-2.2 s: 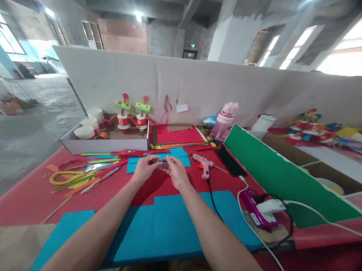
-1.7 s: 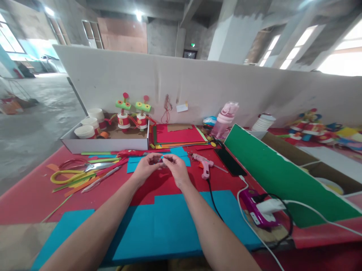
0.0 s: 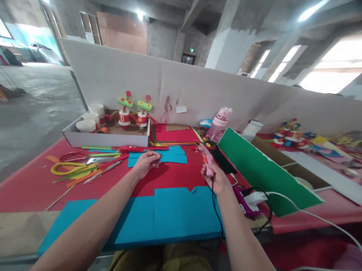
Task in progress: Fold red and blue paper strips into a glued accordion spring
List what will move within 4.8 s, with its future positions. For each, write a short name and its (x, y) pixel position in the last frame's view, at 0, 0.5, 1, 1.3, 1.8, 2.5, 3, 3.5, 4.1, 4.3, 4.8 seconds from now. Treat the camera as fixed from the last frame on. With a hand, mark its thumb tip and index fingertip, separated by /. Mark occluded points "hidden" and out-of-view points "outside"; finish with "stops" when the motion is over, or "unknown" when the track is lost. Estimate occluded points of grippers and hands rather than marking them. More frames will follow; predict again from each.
pink hot glue gun: (208, 157) (189, 157) (182, 158) (181, 157) (181, 157) (181, 157) (181, 158) (181, 157) (186, 158) (193, 157) (202, 159)
right hand: (204, 163)/(205, 162) (187, 163)/(182, 165) (179, 163)/(178, 166) (179, 162)/(179, 165) (179, 162)/(179, 167) (178, 163)/(178, 166) (178, 163)/(179, 167) (178, 163)/(179, 165) (181, 163)/(180, 168) (189, 160)/(187, 165) (197, 161)/(198, 170)

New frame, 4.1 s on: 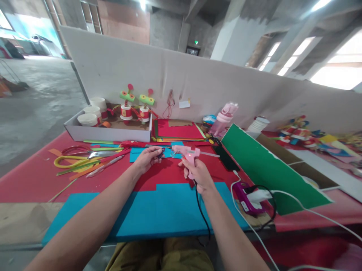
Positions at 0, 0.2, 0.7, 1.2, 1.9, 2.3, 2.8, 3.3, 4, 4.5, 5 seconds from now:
pink hot glue gun: (189, 154) (196, 152) (205, 155) stops
right hand: (183, 158)/(182, 163) (192, 156)/(190, 161) (200, 157)/(201, 166) (192, 150)/(191, 156) (167, 148)/(167, 147) (168, 148)/(168, 148) (166, 150)/(169, 148) (166, 151)/(167, 149) stops

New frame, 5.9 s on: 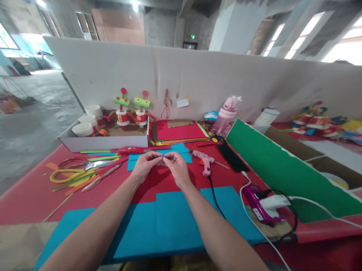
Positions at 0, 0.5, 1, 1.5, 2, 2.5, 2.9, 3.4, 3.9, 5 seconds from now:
left hand: (163, 158)/(162, 156) (162, 161)/(160, 158) (159, 159)/(159, 156) (162, 158)/(162, 153) (155, 152)/(154, 150) (159, 156)/(159, 152) (159, 156)/(159, 156) (157, 153)/(159, 152) (161, 158)/(159, 155) (162, 156)/(159, 158)

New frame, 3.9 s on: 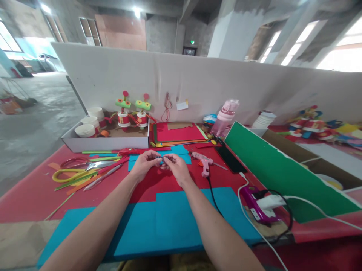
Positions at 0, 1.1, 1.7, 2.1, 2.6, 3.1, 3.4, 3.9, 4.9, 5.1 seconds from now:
right hand: (165, 156)/(165, 156) (169, 155)/(168, 158) (163, 159)/(163, 159) (169, 155)/(170, 161) (166, 156)/(167, 160) (164, 158)/(164, 163) (174, 153)/(174, 158) (162, 160)/(165, 163) (163, 160)/(164, 165) (164, 158)/(166, 160)

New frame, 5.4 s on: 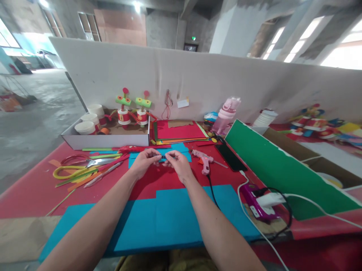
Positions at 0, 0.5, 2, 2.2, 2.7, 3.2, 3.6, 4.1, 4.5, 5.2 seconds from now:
red and blue paper accordion spring: (163, 157) (161, 155) (163, 156) (163, 156) (170, 152) (171, 149) (167, 153) (163, 156) (163, 156) (181, 143)
left hand: (161, 156)/(160, 155) (155, 149)/(158, 152) (161, 157)/(163, 157) (160, 157)/(163, 157) (162, 163)/(164, 165) (166, 163)/(167, 164) (163, 156)/(163, 154) (162, 157)/(164, 157) (161, 157)/(162, 160) (170, 178)/(173, 178)
right hand: (167, 154)/(168, 155) (167, 153)/(167, 154) (164, 157)/(163, 154) (165, 157)/(163, 154) (172, 152)/(170, 150) (174, 149)/(173, 147) (169, 153)/(167, 150) (166, 155)/(165, 153) (165, 155)/(164, 153) (186, 144)/(185, 143)

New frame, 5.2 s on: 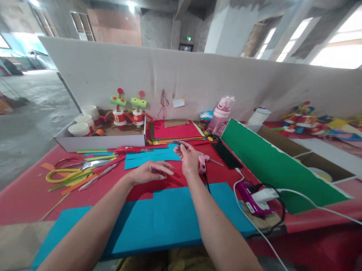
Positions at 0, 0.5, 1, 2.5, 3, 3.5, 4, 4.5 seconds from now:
red and blue paper accordion spring: (177, 143) (157, 156) (172, 145) (161, 153) (172, 148) (159, 154) (159, 155) (162, 153)
left hand: (167, 178)/(170, 177) (163, 159)/(164, 153) (164, 171)/(164, 173) (170, 167)/(168, 168) (163, 161)/(163, 169) outside (153, 150)/(154, 148) (157, 151)/(157, 152)
right hand: (182, 144)/(181, 142) (163, 154)/(160, 152) (178, 145)/(176, 143) (167, 150)/(165, 149) (175, 147)/(174, 146) (162, 157)/(161, 153) (162, 156)/(161, 151) (162, 155)/(161, 149)

